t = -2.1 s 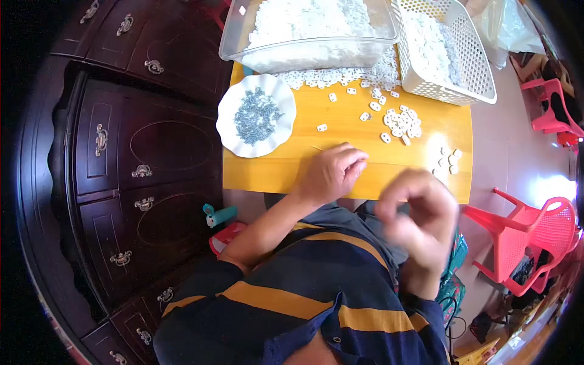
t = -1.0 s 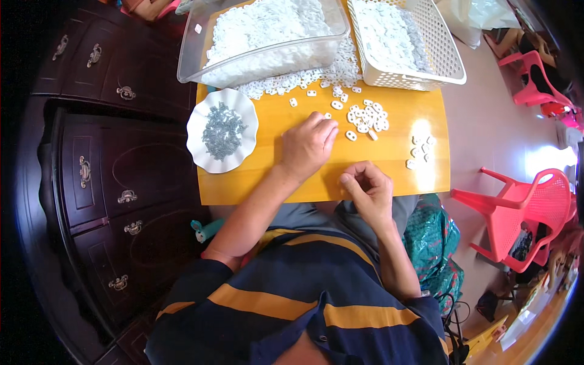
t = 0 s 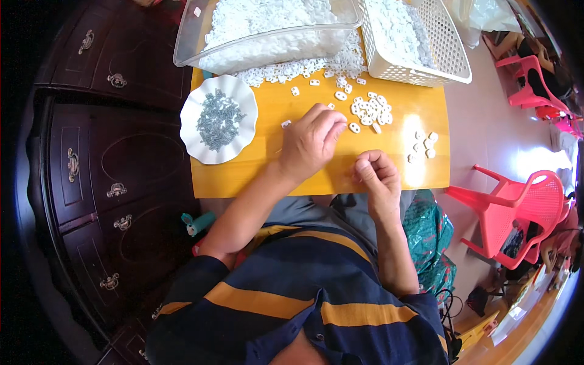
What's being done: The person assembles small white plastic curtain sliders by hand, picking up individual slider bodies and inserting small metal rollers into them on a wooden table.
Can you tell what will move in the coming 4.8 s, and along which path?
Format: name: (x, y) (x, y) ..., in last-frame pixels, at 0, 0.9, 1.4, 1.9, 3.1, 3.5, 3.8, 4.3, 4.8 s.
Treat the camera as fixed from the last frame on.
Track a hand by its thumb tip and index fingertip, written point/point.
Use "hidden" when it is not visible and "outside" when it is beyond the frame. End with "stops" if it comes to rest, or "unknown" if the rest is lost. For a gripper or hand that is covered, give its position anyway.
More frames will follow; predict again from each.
left hand: (341, 124)/(341, 121) (344, 168)/(343, 163) (341, 163)/(335, 165) (329, 167)/(326, 170) (332, 174)/(326, 174) stops
right hand: (359, 162)/(357, 162) (354, 166)/(349, 170) (348, 168)/(349, 170) (371, 132)/(374, 131) (383, 124)/(386, 119) (383, 130)/(387, 129) (388, 129)/(392, 125) (338, 105)/(337, 100) (333, 105)/(335, 100)

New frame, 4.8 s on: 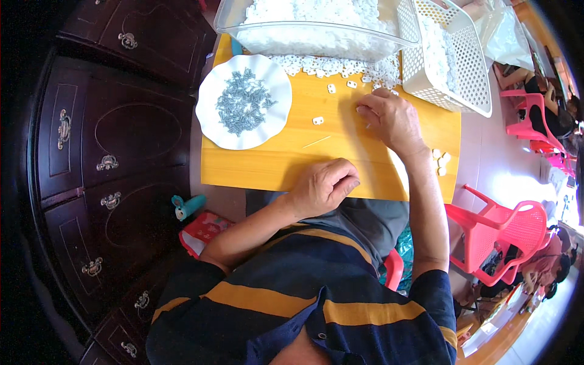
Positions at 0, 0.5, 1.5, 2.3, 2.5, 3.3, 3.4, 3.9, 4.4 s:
small white two-hole plastic plate: (359, 109) (366, 129) (379, 172) (382, 175) (383, 175) (401, 171) (409, 170) (412, 170) (421, 169)
white oval slider body: (382, 136) (382, 136) (382, 136) (382, 136) (382, 136) (382, 136) (382, 136) (373, 147) (405, 199)
left hand: (355, 180)/(353, 178) (355, 179)/(351, 177) (375, 167)/(373, 168) (378, 168)/(374, 171) (379, 168)/(376, 171) (380, 158)/(381, 150) (377, 150)/(380, 138) (367, 150)/(369, 144) (400, 199)/(403, 196)
right hand: (364, 109)/(365, 105) (368, 112)/(370, 106) (381, 173)/(382, 170) (384, 176)/(385, 172) (384, 177)/(386, 172) (401, 173)/(402, 169) (410, 172)/(411, 168) (414, 171)/(414, 167) (422, 170)/(422, 166)

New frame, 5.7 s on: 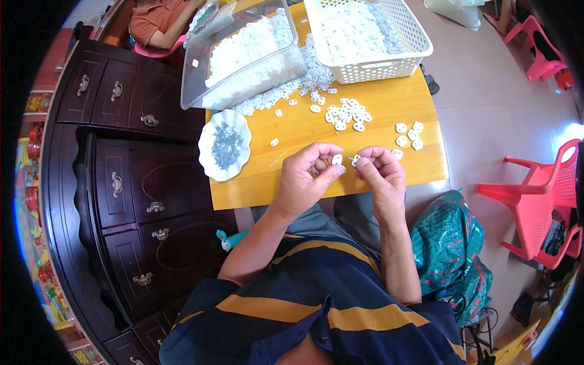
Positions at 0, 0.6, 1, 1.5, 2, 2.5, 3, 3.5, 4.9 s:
small white two-hole plastic plate: (356, 160) (360, 158) (355, 161) (349, 164) (343, 168) (343, 168) hidden hidden hidden
white oval slider body: (337, 160) (334, 163) (326, 161) (323, 162) (330, 166) (337, 168) (342, 167) (346, 169) (362, 163)
left hand: (339, 169)/(338, 153) (335, 169)/(337, 157) (328, 166)/(330, 156) (324, 163)/(324, 155) (329, 173)/(331, 159) (334, 174)/(337, 159) (338, 171)/(343, 158) (351, 180)/(354, 153) (347, 174)/(343, 147)

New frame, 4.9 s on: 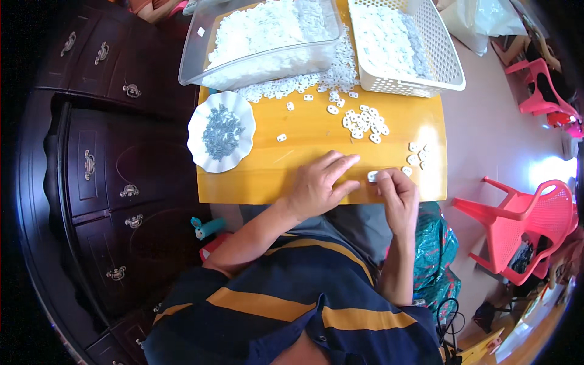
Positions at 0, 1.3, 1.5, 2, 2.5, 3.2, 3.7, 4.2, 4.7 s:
small white two-hole plastic plate: hidden hidden hidden (340, 159) hidden hidden hidden hidden (339, 176)
white oval slider body: (373, 176) (358, 134) stops
left hand: (357, 184)/(357, 157) (333, 211)/(337, 197) (332, 211)/(334, 204) (328, 208)/(324, 205) (320, 190)/(316, 187) (316, 181)/(313, 178) (321, 183)/(318, 178) (323, 176)/(321, 173) (327, 175)/(327, 172)
right hand: (381, 173)/(374, 180) (360, 138)/(359, 128) (357, 140)/(357, 131) (343, 162)/(344, 155) (341, 160)/(347, 156) (328, 179)/(325, 179) (328, 180)/(326, 184) (339, 170)/(337, 175) (344, 174)/(341, 171)

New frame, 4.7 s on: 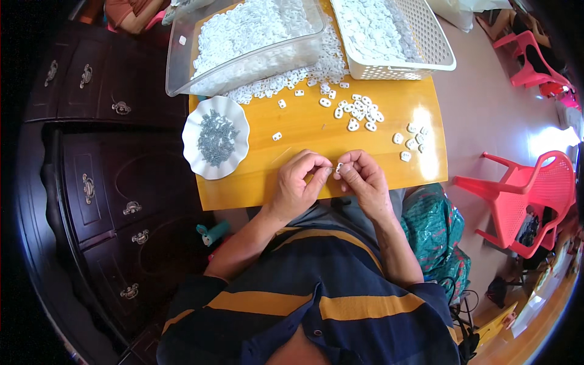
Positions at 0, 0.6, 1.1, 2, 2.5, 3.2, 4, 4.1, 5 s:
small white two-hole plastic plate: (339, 168) (342, 170) (341, 171) (343, 170) (373, 158) (386, 154) (394, 151) stops
white oval slider body: (370, 126) (370, 126) (370, 126) (370, 126) (370, 126) (374, 150) (378, 180) (376, 179) (381, 194)
left hand: (327, 168)/(327, 165) (333, 170)/(332, 168) (334, 170)/(333, 169) (337, 170)/(337, 167) (345, 147)/(346, 134) (367, 145)/(366, 139) (376, 180)/(378, 174) (375, 179)/(376, 174) (378, 200)/(383, 191)
right hand: (344, 165)/(341, 163) (346, 171)/(342, 167) (345, 173)/(342, 168) (347, 171)/(344, 169) (377, 160)/(376, 154) (391, 155)/(389, 149) (400, 153)/(399, 146) stops

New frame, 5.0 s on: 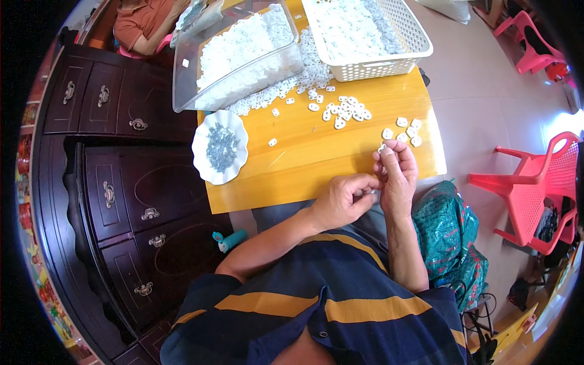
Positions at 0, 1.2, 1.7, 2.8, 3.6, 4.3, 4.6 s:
small white two-hole plastic plate: (381, 148) (369, 152) (369, 153) (373, 150) (378, 149) (378, 151) (373, 154)
white oval slider body: (375, 192) (349, 165) (356, 171) (364, 185) hidden hidden (357, 177)
left hand: (373, 198)/(377, 188) (349, 171)/(352, 159) (358, 175)/(358, 168) (366, 189)/(365, 180) (374, 201)/(377, 195) (375, 199)/(377, 194) (355, 174)/(359, 169)
right hand: (387, 149)/(386, 143) (374, 153)/(372, 148) (373, 154)/(372, 148) (377, 151)/(376, 146) (382, 150)/(381, 145) (382, 153)/(381, 147) (379, 154)/(377, 149)

